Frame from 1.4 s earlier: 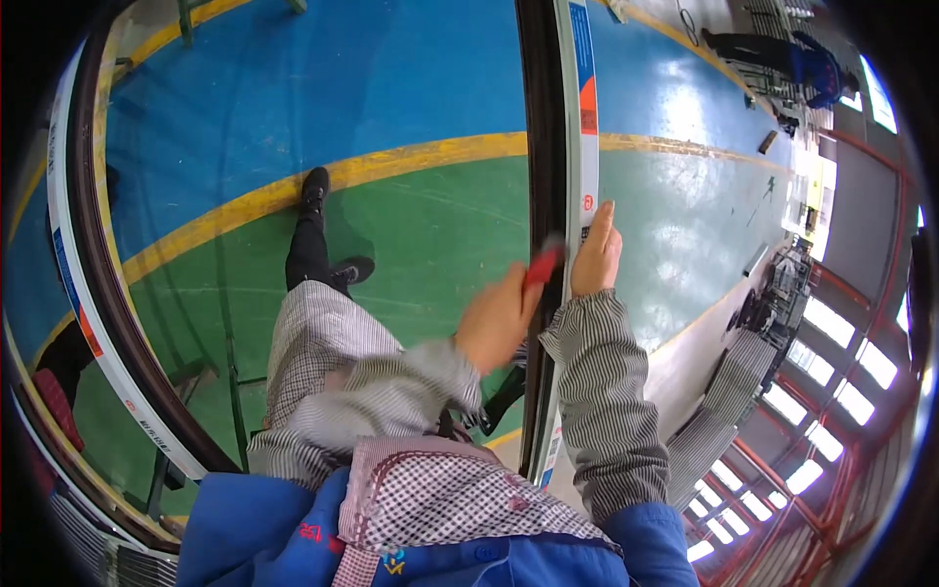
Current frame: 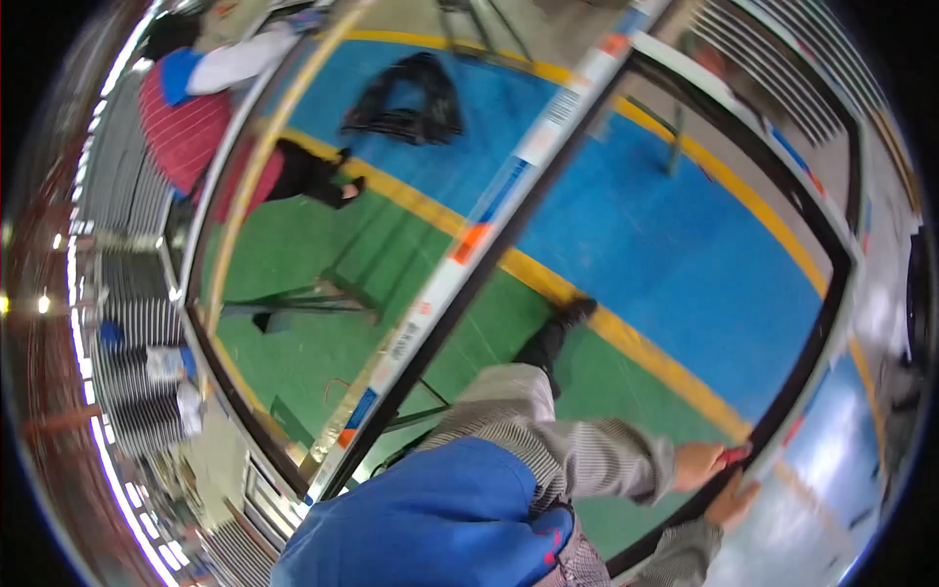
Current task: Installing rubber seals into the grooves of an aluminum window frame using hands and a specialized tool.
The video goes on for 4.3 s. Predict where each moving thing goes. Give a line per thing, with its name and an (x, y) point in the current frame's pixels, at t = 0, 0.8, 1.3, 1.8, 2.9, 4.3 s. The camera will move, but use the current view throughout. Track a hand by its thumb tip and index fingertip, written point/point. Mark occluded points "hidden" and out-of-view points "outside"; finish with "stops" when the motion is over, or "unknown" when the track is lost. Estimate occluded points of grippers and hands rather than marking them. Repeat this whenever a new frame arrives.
red seal roller tool: (725, 458) (683, 415) (686, 448) (698, 493) (801, 333) (838, 221)
left hand: (724, 469)/(717, 463) (686, 426)/(676, 420) (686, 455)/(677, 448) (672, 477)/(665, 472) (795, 351)/(783, 352) (723, 107)/(732, 76)
right hand: (743, 480)/(756, 490) (764, 449)/(773, 462) (765, 443)/(781, 455) (742, 471)/(740, 462) (740, 495)/(728, 492) (787, 207)/(775, 205)

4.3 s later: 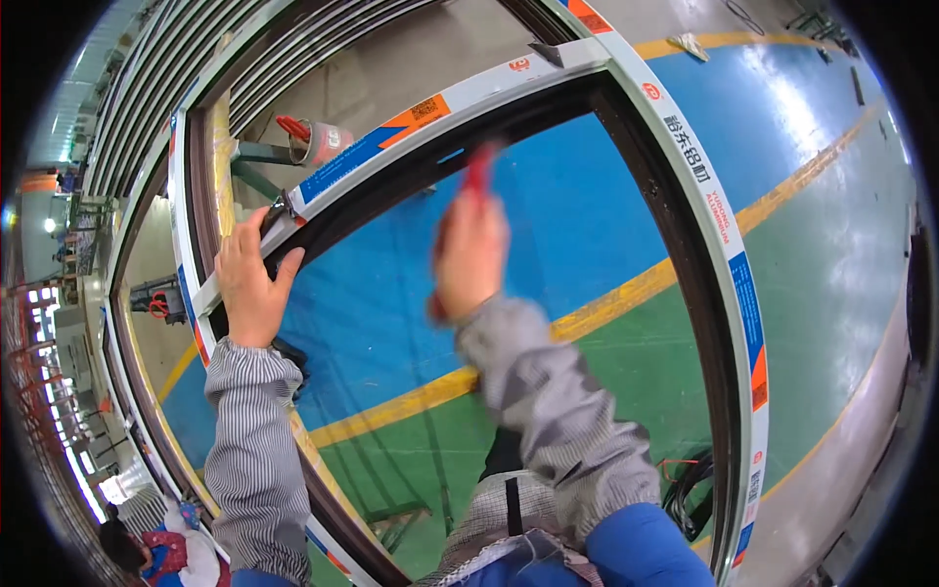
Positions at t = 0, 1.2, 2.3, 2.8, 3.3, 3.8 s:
red seal roller tool: (461, 227) (290, 286) (602, 19) outside stops
left hand: (296, 247)/(260, 207) (297, 244)/(277, 210) (321, 229)/(290, 211) (333, 230)/(302, 201) (332, 229)/(306, 201) (312, 194)/(303, 196)
right hand: (471, 184)/(460, 207) (396, 220)/(385, 241) (628, 54)/(634, 32) (422, 175)/(391, 99) (365, 203)/(334, 173) (369, 197)/(346, 164)

